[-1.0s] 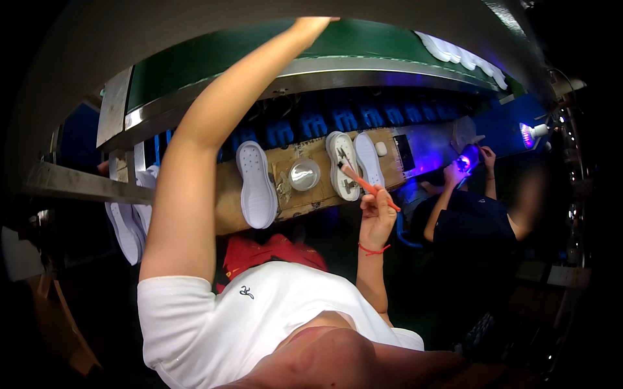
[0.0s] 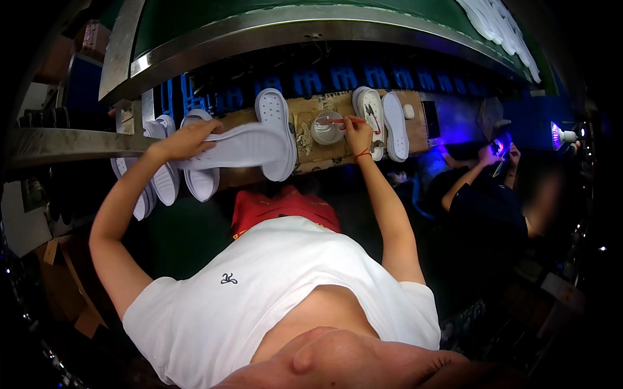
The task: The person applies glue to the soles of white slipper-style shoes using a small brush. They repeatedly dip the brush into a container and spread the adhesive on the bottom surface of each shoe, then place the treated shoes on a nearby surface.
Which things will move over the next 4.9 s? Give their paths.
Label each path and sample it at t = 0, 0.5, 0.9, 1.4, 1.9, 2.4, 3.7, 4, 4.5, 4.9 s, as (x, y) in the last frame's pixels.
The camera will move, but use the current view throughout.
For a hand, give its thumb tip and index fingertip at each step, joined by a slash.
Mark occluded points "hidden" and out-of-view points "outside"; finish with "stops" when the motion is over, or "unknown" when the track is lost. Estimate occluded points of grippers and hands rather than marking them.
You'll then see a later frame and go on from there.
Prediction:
small orange-handled brush: (343, 122) (336, 120) (311, 105) (333, 139) (342, 128) (345, 102) (355, 144) (354, 132) (360, 130) (356, 134)
white shoe sole: (232, 148) (276, 148) (286, 153) (285, 119) (261, 132) (272, 127) hidden hidden hidden hidden
left hand: (211, 148)/(221, 128) (251, 153)/(275, 153) (259, 152)/(291, 160) (268, 133)/(288, 129) (279, 142)/(275, 106) (289, 147)/(284, 113) (313, 108)/(321, 94) (232, 163)/(232, 152) (224, 180)/(222, 169) (151, 201)/(139, 200)
right hand: (345, 119)/(346, 119) (354, 113)/(347, 114) (317, 106)/(312, 101) (341, 137)/(336, 135) (350, 125)/(343, 125) (351, 101)/(345, 98) (374, 147)/(364, 144) (367, 131)/(360, 130) (379, 134)/(372, 132) (301, 137)/(294, 133)

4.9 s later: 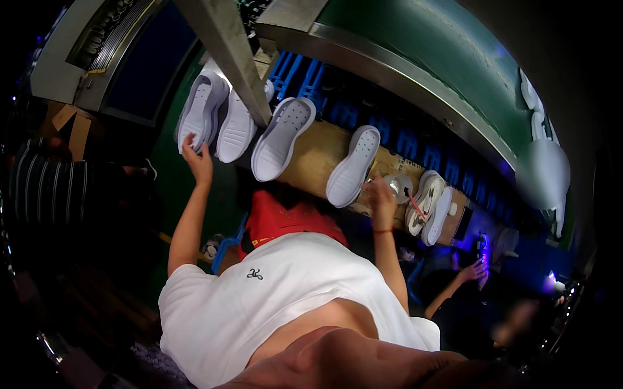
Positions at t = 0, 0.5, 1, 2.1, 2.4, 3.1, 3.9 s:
stack of white shoe soles: (200, 111) (209, 114) (211, 121) (289, 176) (306, 139) (314, 144) (315, 155)
stack of white shoe soles: (239, 122) (249, 117) (243, 118) (339, 174) (343, 155) (341, 158) (340, 159)
left hand: (205, 144)/(194, 135) (198, 119)/(193, 118) (206, 125)/(201, 116) (283, 191)/(263, 155) (299, 152)/(280, 120) (302, 160)/(279, 130) (285, 206)/(298, 207)
right hand: (380, 183)/(373, 176) (248, 126)/(254, 134) (238, 130)/(246, 126) (329, 197)/(334, 174) (336, 172)/(345, 153) (337, 166)/(361, 148) (360, 206)/(364, 193)

